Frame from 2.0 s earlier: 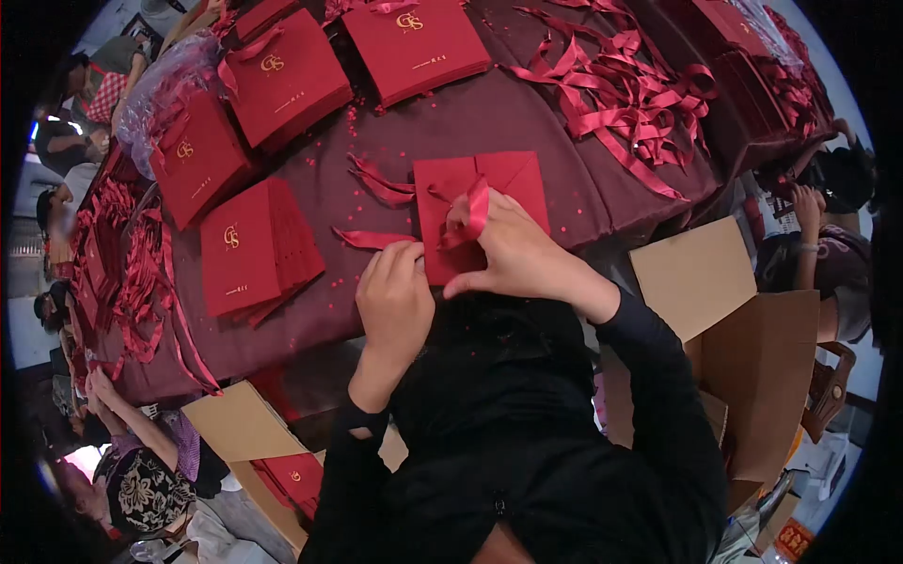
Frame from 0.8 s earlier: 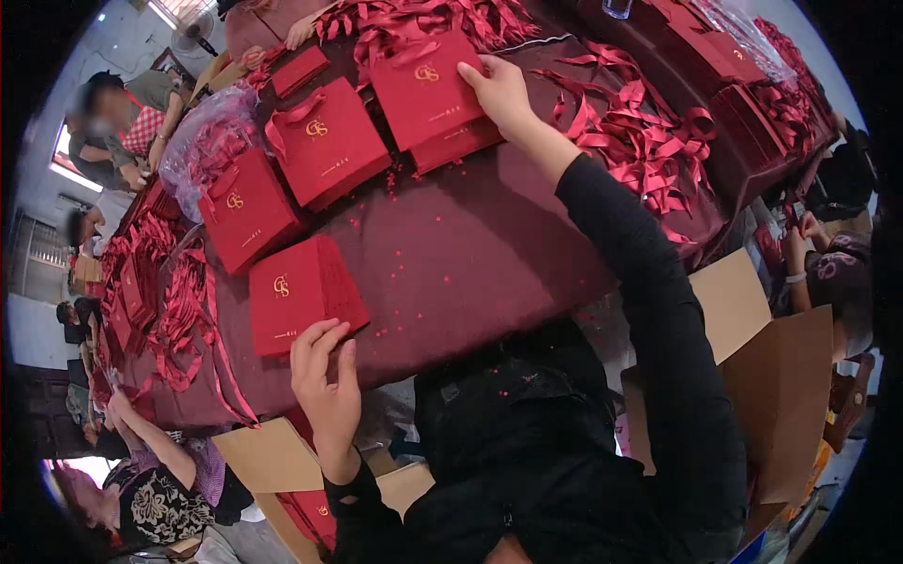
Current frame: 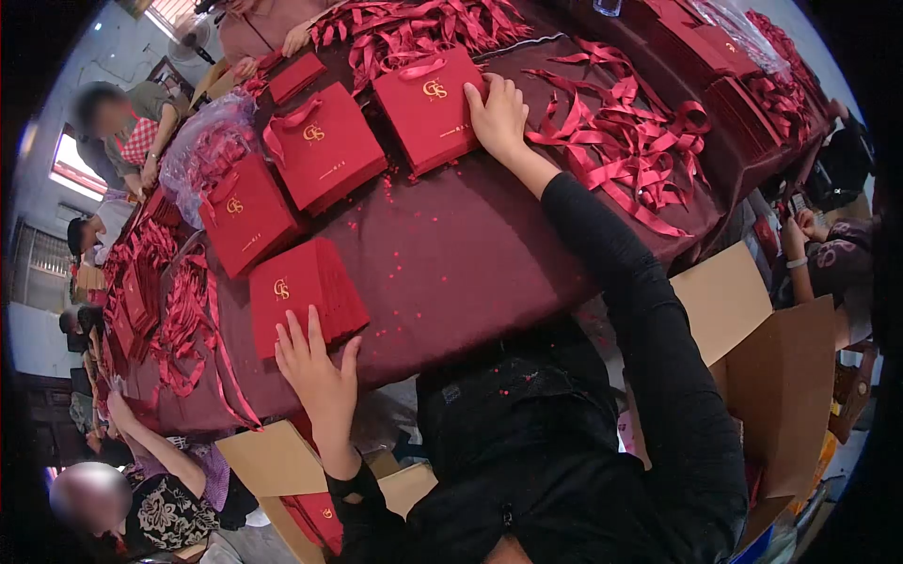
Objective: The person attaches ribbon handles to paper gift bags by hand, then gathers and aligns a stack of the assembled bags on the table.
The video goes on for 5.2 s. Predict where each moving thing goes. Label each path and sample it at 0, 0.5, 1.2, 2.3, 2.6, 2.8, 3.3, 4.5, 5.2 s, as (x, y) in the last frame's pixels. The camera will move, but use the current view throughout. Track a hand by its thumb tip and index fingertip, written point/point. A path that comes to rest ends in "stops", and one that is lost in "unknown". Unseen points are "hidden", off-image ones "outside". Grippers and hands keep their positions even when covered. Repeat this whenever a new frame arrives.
red paper gift bag: (288, 299) (309, 300) (475, 296) (489, 308) (491, 304) (494, 301) (499, 291) (492, 297) (477, 275)
red satin ribbon: hidden hidden (559, 141) (543, 228) (543, 228) (544, 233) (546, 222) (464, 272) (493, 285)
left hand: (350, 340)/(309, 307) (354, 347)/(340, 317) (479, 279)/(431, 242) (440, 281)/(436, 265) (446, 283)/(440, 262) (448, 284)/(440, 264) (438, 281)/(438, 261) (472, 316)/(462, 285) (457, 304)/(421, 282)
right hand: (466, 88)/(487, 77) (463, 87)/(495, 76) (535, 147)/(539, 137) (465, 278)/(478, 271) (464, 275)/(474, 269) (464, 278)/(472, 272) (464, 263)/(477, 255) (463, 279)/(478, 265) (470, 316)/(458, 330)

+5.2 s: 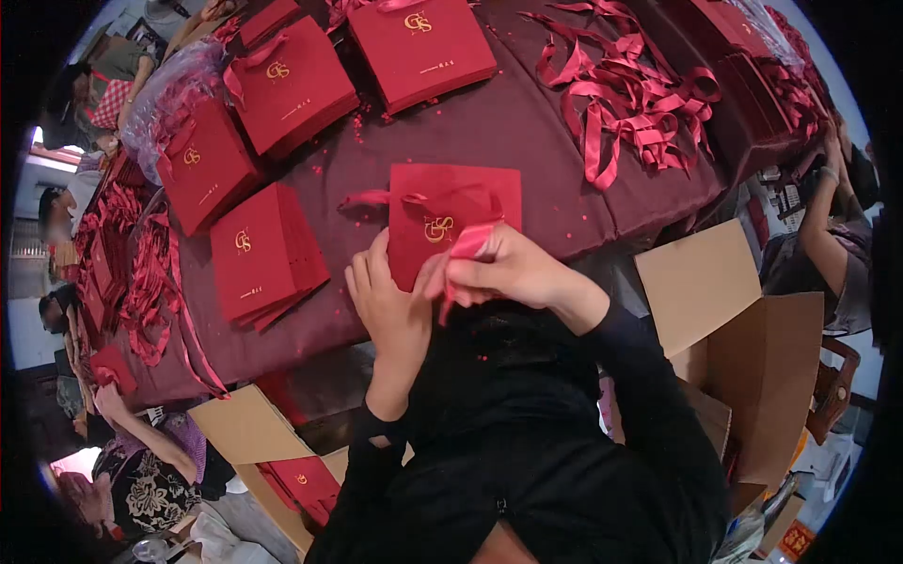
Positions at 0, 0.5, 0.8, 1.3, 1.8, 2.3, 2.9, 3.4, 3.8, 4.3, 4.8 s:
red paper gift bag: (454, 227) (454, 242) (454, 243) (457, 241) (452, 222) (471, 215) (431, 244) (492, 227) (487, 221) (464, 217) (460, 212)
red satin ribbon: (473, 240) (489, 231) (486, 243) (469, 259) (480, 245) (478, 228) (430, 252) (454, 251) (348, 237) (369, 193) (364, 215)
left hand: (431, 258)/(390, 233) (396, 280)/(393, 257) (398, 286)/(396, 264) (404, 289)/(396, 262) (412, 289)/(406, 262) (428, 274)/(427, 261) (374, 300)/(373, 291) (319, 316)/(319, 310) (247, 296)/(242, 284) (378, 243)/(374, 214) (322, 250)/(326, 232)
right hand: (445, 275)/(430, 290) (436, 263)/(439, 242) (433, 276)/(439, 273) (426, 290)/(431, 283) (442, 264)/(440, 254) (450, 263)/(451, 251) (461, 308)/(465, 272) (543, 273)/(528, 247) (523, 203)/(538, 184) (483, 164)/(503, 162) (498, 208)/(520, 180)

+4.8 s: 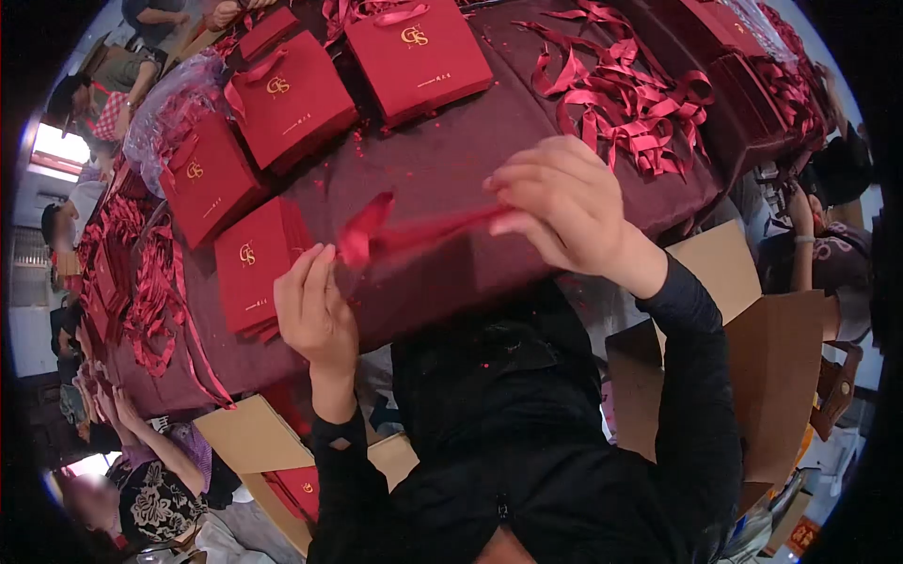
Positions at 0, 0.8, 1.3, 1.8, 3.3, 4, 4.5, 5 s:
red paper gift bag: (459, 226) (443, 224) (443, 228) (485, 228) (461, 259) (457, 253) (448, 265) (458, 264)
red satin ribbon: (367, 230) (390, 259) (385, 254) (442, 246) (361, 202) (337, 275) stops
red satin ribbon: hidden hidden hidden hidden (575, 109) (435, 168) (495, 251) (526, 238)
red satin ribbon: hidden hidden hidden hidden hidden (539, 156) (564, 166) (564, 166)
left hand: (326, 263)/(329, 246) (443, 322)/(449, 296) (357, 274)/(347, 240) (397, 246)/(391, 220) (433, 244)/(414, 223) (425, 238)/(392, 218) (419, 233)/(397, 214) (412, 228)/(403, 211)
right hand: (495, 220)/(516, 193) (440, 278)/(418, 275) (436, 278)/(412, 269) (465, 259)/(447, 236) (562, 125)/(583, 120) (558, 158)/(508, 54) (441, 248)/(435, 234) (429, 226)/(443, 227)

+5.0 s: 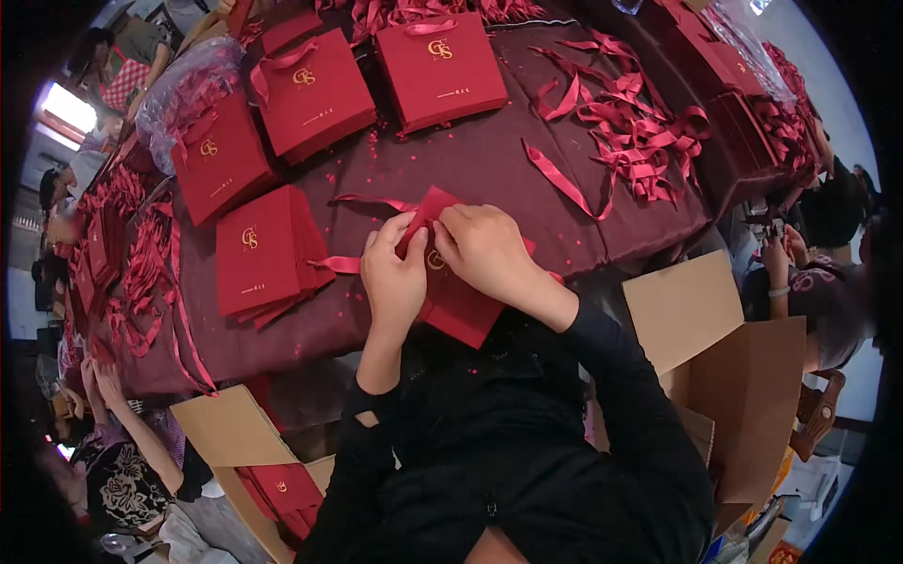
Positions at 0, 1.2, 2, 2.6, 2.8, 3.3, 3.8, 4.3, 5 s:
red paper gift bag: (461, 268) (492, 259) (485, 264) (478, 253) (476, 232) (483, 246) stops
red satin ribbon: (341, 264) (373, 211) (388, 297) (368, 276) (355, 256) (359, 270) stops
red satin ribbon: (528, 248) (454, 222) (437, 229) (500, 253) (482, 259) (510, 209) (479, 231) (471, 219) (474, 221)
left hand: (420, 230)/(412, 213) (431, 228)/(430, 222) (353, 222)/(354, 219) (451, 290)/(414, 251) (436, 267)/(401, 230) (417, 271)/(413, 252) (423, 271)/(418, 255) stops
right hand: (438, 229)/(451, 231) (453, 231)/(468, 224) (456, 250)/(472, 237) (472, 243)/(475, 246) (500, 336)/(490, 342) (476, 242)/(464, 235) (450, 271)/(450, 264) (445, 266)/(446, 269) (444, 271)/(446, 270)

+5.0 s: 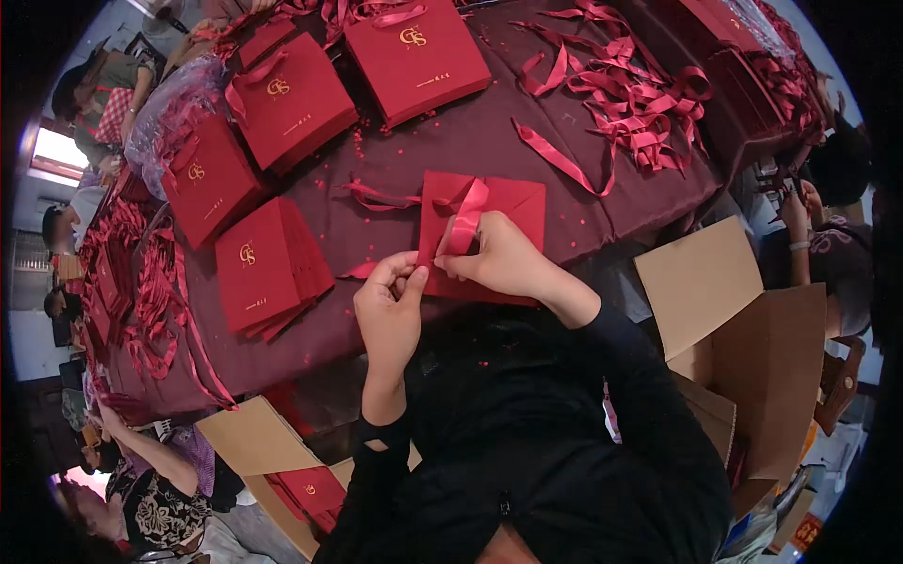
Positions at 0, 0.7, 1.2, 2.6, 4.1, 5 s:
red paper gift bag: (483, 237) (480, 236) (480, 239) (488, 235) (418, 41) (417, 47)
red satin ribbon: (360, 271) (361, 271) (385, 206) (386, 219) hidden hidden
red satin ribbon: (467, 211) (461, 226) (474, 215) (478, 218) (382, 5) (400, 14)
left hand: (423, 267)/(416, 255) (420, 269)/(415, 256) (418, 268)/(413, 254) (431, 283)/(433, 269) (425, 133)/(395, 88) (467, 182)/(439, 125)
right hand: (441, 267)/(443, 265) (439, 268)/(445, 261) (440, 263)/(446, 262) (455, 278)/(459, 256) (437, 12)/(453, 6) (454, 9)/outside

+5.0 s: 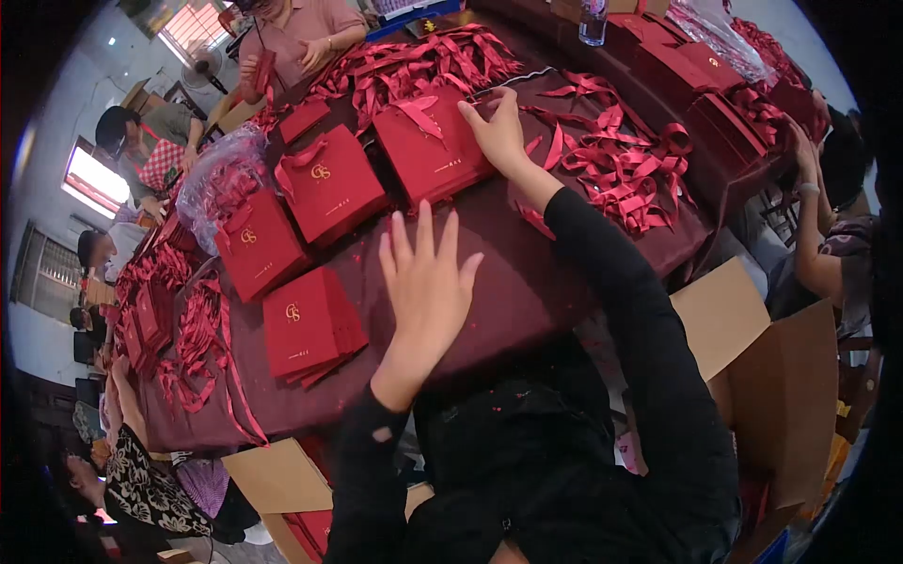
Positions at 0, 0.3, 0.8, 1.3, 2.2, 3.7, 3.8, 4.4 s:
red paper gift bag: (299, 323) (301, 324) (441, 341) (459, 320) (471, 338) (483, 327) (483, 324) (498, 320)
red satin ribbon: (533, 219) (533, 219) (537, 227) (559, 254) (529, 270) (527, 260) (527, 257) (536, 241)
left hand: (475, 259)/(451, 214) (356, 352)/(316, 325) (489, 364)/(487, 336) (477, 304)/(434, 263) (422, 299)/(421, 288) (434, 311)/(432, 296) (434, 309)/(430, 293) (442, 305)/(451, 288)
right hand: (461, 105)/(494, 92) (510, 178)/(521, 165) (546, 232)/(550, 227) (504, 258)/(490, 240) (455, 312)/(459, 305) (450, 306)/(455, 303) (450, 302)/(456, 299) (459, 297)/(468, 288)

